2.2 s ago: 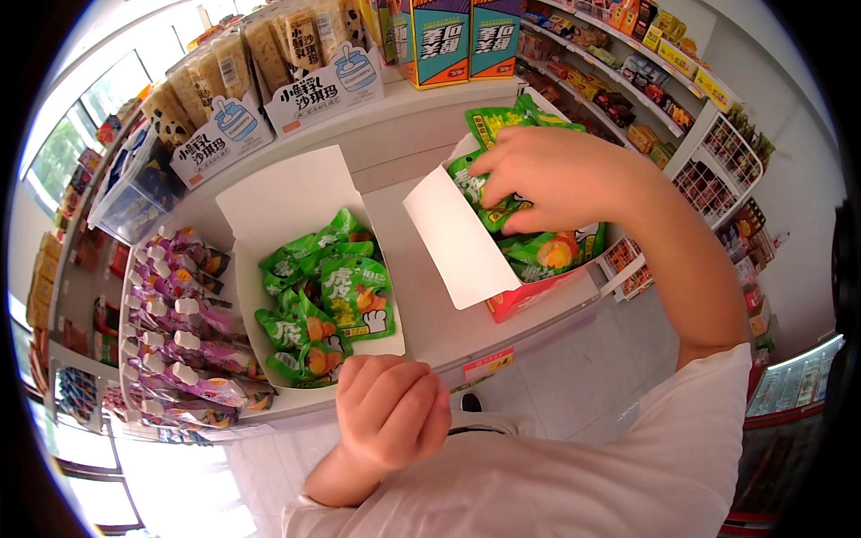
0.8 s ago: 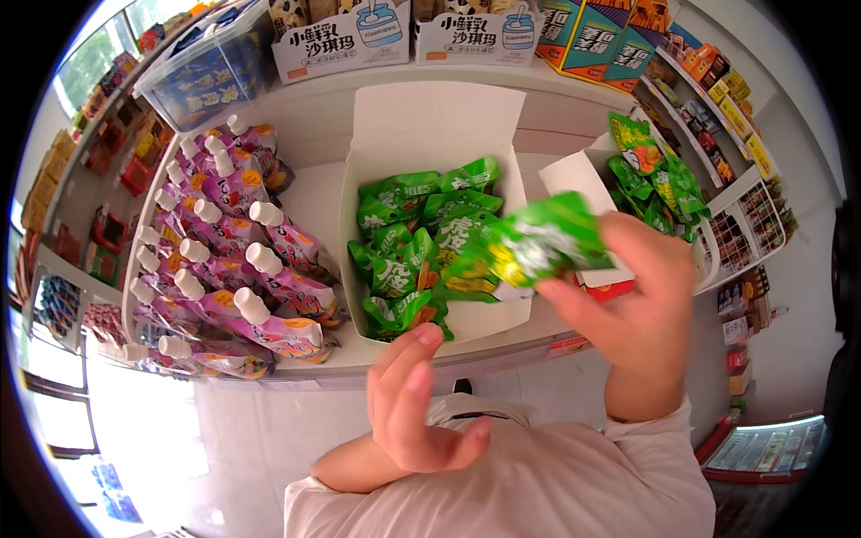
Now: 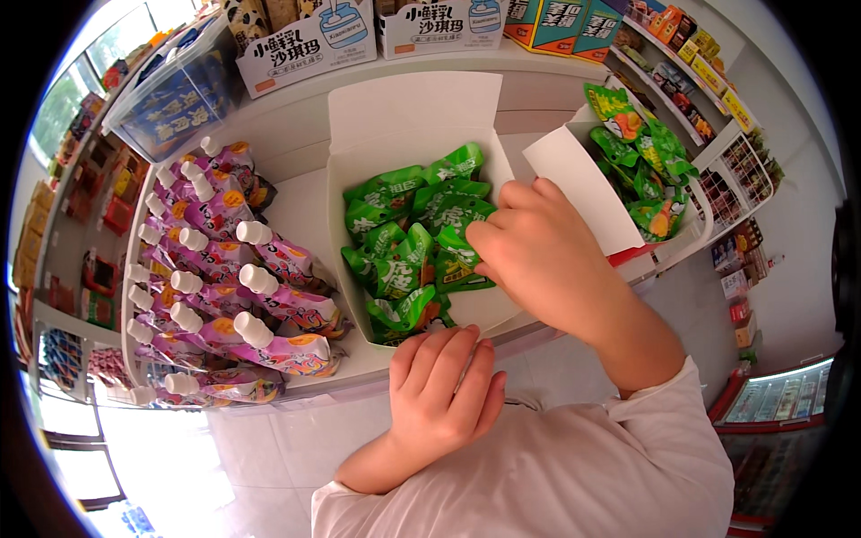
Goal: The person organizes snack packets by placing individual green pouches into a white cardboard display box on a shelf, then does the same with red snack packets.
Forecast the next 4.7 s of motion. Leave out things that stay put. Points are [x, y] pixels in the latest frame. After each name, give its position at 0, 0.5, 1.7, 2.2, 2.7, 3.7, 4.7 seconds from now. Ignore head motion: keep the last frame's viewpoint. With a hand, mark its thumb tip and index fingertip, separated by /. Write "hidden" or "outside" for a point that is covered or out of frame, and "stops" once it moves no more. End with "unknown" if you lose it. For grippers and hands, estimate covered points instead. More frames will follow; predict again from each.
green snack pouch: [460, 253] [463, 266] [455, 263] [454, 216] stops
green snack pouch: [658, 217] [658, 217] [658, 217] [655, 222] [674, 232] [512, 254] [459, 282]
left hand: [488, 374]/[486, 345] [487, 368]/[486, 337] [484, 361]/[481, 341] [487, 378]/[482, 359] [512, 379]/[491, 336] [463, 384]/[458, 360] [477, 359]/[473, 336]
right hand: [490, 264]/[497, 252] [491, 274]/[499, 255] [491, 257]/[470, 220] [663, 227]/[660, 203] [698, 248]/[703, 233] [525, 291]/[523, 238] [484, 278]/[485, 265]

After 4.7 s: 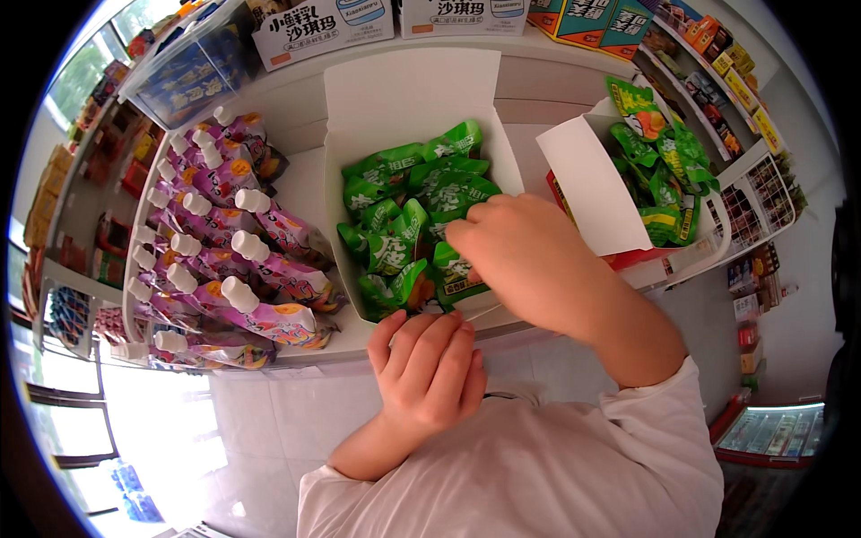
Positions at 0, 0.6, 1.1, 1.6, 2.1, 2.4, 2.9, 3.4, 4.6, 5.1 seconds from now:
green snack pouch: [457, 268] [452, 266] [461, 244] stops
green snack pouch: [662, 225] [662, 225] [662, 225] [646, 225] [707, 199] [483, 308] [522, 364] [454, 282] [458, 298] [491, 255]
left hand: [467, 349]/[465, 325] [488, 336]/[475, 318] [493, 324]/[473, 314] [489, 325]/[465, 321] [522, 337]/[510, 294] [501, 399]/[500, 320] [464, 385]/[461, 348] [440, 371]/[435, 348] [419, 294]/[430, 265] [425, 306]/[448, 253]
right hand: [484, 266]/[486, 253] [483, 261]/[477, 243] [539, 262]/[533, 235] [642, 223]/[644, 205] [718, 243]/[740, 239] [504, 399]/[515, 385] [534, 352]/[534, 319] [478, 285]/[498, 280] [502, 322]/[495, 308] [525, 234]/[524, 206]

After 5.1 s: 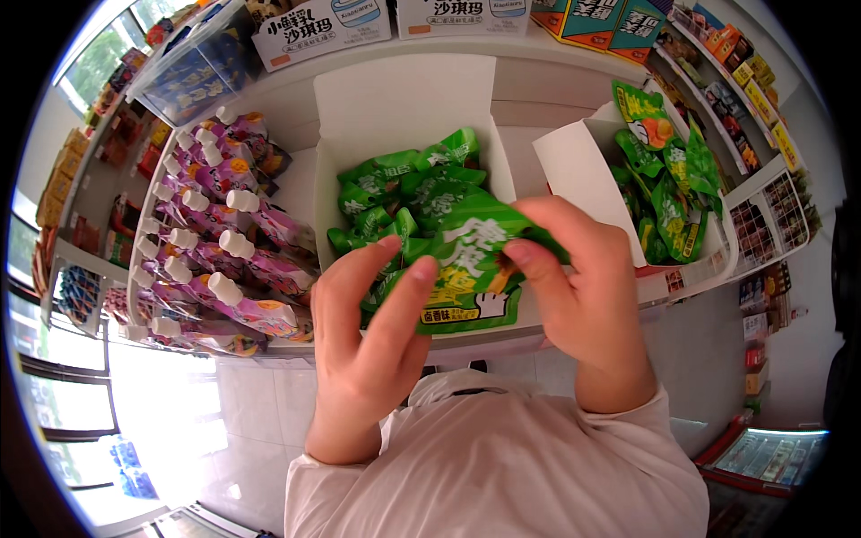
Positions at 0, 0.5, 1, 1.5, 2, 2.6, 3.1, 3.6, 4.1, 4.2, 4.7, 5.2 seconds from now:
green snack pouch: [472, 264] [446, 280] [443, 303] [451, 295] [445, 297] [454, 290] stops
green snack pouch: hidden hidden hidden [699, 166] [699, 166] [699, 166] [699, 166] [699, 166] [699, 166] [699, 166] [693, 174] [560, 330]
left hand: [406, 310]/[425, 261] [425, 320]/[424, 311] [422, 325]/[414, 319] [420, 346]/[420, 333] [419, 328]/[413, 293] [430, 340]/[422, 314] [461, 331]/[454, 291] [440, 342]/[434, 312] [408, 374]/[416, 350] [413, 375]/[421, 352] [417, 397]/[428, 378] [482, 410]/[509, 320]
right hand: [508, 245]/[507, 216] [483, 279]/[480, 267] [490, 315]/[498, 315] [492, 292]/[480, 277] [470, 284]/[467, 258] [462, 294]/[449, 243] [479, 285]/[461, 257] [493, 295]/[476, 260] [711, 149]/[712, 127] [694, 146]/[691, 120] [682, 155]/[686, 136] [564, 381]/[579, 386]

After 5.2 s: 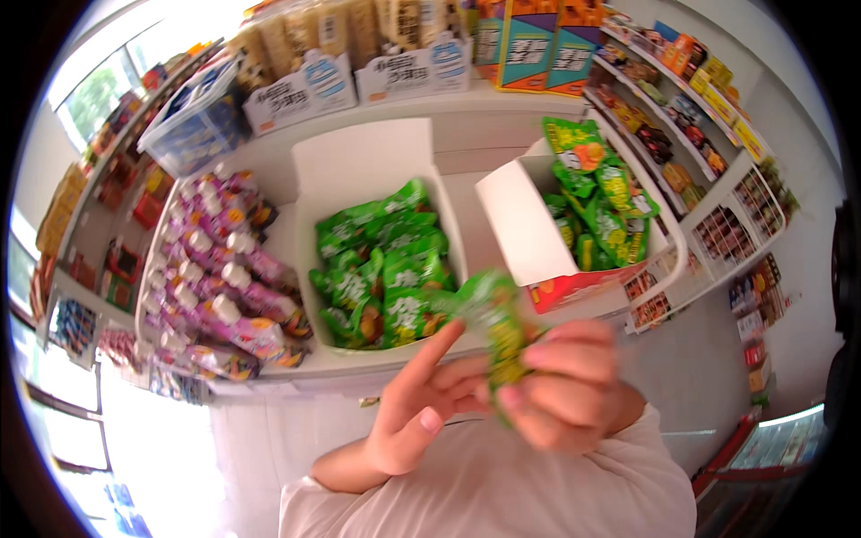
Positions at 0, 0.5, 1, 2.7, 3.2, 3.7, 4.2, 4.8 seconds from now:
green snack pouch: [495, 330] [417, 389] [348, 271] [333, 195] [324, 195] stops
green snack pouch: [574, 144] [574, 144] [574, 144] [574, 144] [577, 141] [563, 128] [381, 357] [404, 355]
left hand: [439, 408]/[461, 332] [407, 411]/[409, 367] [347, 394]/[354, 373] [384, 372]/[383, 342] [384, 372]/[379, 344] [384, 374]/[381, 344] [399, 390]/[335, 354] [366, 391]/[398, 392]
right hand: [510, 378]/[524, 381] [428, 414]/[418, 356] [367, 295]/[362, 218] [369, 207]/[361, 182] [572, 170]/[572, 120] [577, 120]/[580, 123] [389, 383]/[382, 369] [380, 415]/[404, 354]

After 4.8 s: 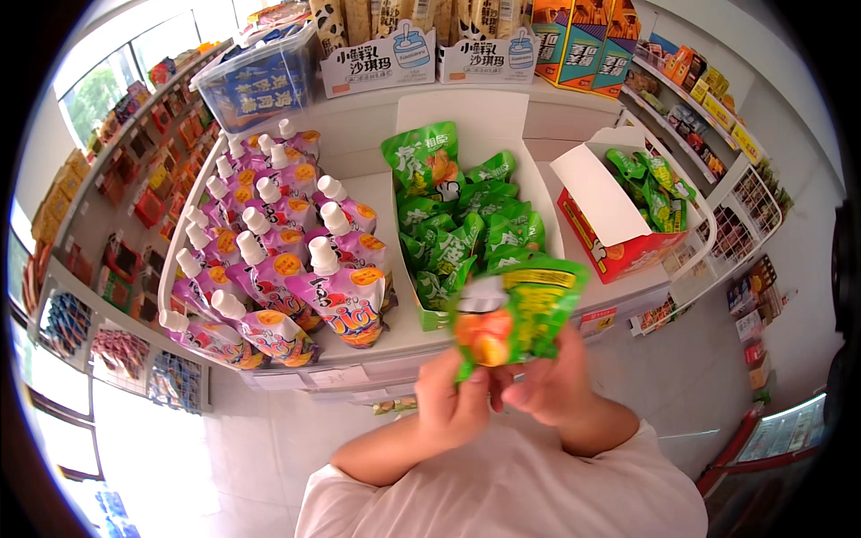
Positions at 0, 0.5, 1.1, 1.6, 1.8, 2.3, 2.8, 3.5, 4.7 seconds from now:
green snack pouch: [515, 313] [496, 398] [506, 173] [455, 141] [442, 176] [420, 192] [413, 192] stops
green snack pouch: hidden hidden hidden hidden hidden [664, 168] [664, 168] [667, 158] [535, 174]
left hand: [473, 359]/[498, 360] [455, 402]/[456, 383] [462, 365]/[460, 341] [464, 348]/[465, 323] [465, 348]/[465, 324] [460, 351]/[462, 330] [459, 353]/[458, 334] [458, 349]/[460, 331] [485, 290]/[469, 248]
right hand: [507, 376]/[518, 311] [524, 413]/[510, 374] [495, 208]/[519, 162] [461, 170]/[465, 132] [456, 194]/[454, 161] [440, 201]/[435, 166] [646, 140]/[648, 132] [666, 184]/[655, 138] [513, 209]/[534, 181]

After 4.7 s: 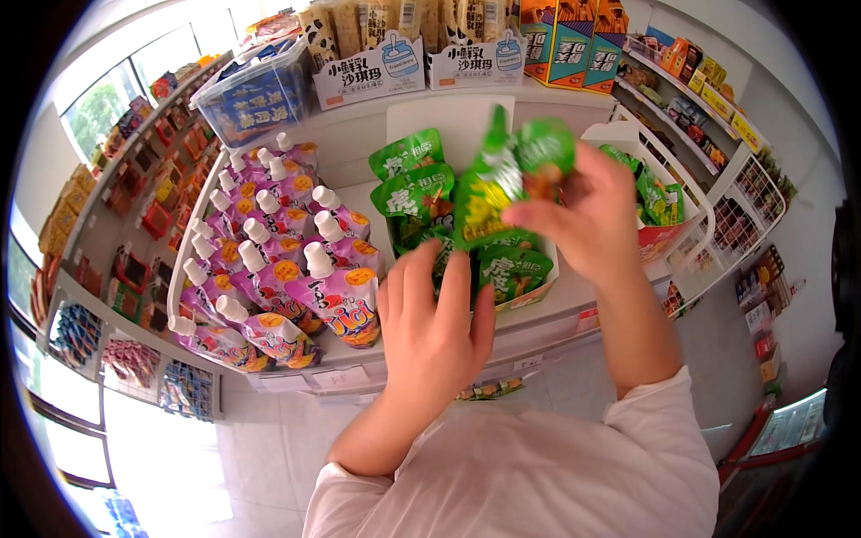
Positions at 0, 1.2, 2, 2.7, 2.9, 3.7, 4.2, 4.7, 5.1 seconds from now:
green snack pouch: [510, 175] [436, 204] [429, 211] [433, 208] [436, 227] stops
green snack pouch: [661, 200] [661, 200] [661, 200] [661, 200] [661, 200] [661, 200] [661, 200] [663, 193] [696, 179]
left hand: [479, 290]/[461, 250] [473, 319]/[459, 281] [495, 306]/[468, 257] [483, 314]/[472, 278] [481, 315]/[470, 276] [485, 353]/[479, 319] [464, 329]/[448, 301] [460, 323]/[439, 293] [487, 325]/[449, 286]
right hand: [499, 210]/[520, 181] [447, 217]/[450, 162] [444, 222]/[437, 188] [453, 222]/[441, 180] [450, 246]/[442, 209] [672, 168]/[670, 157] [659, 197]/[644, 158] [657, 212]/[657, 171] [686, 202]/[712, 180]

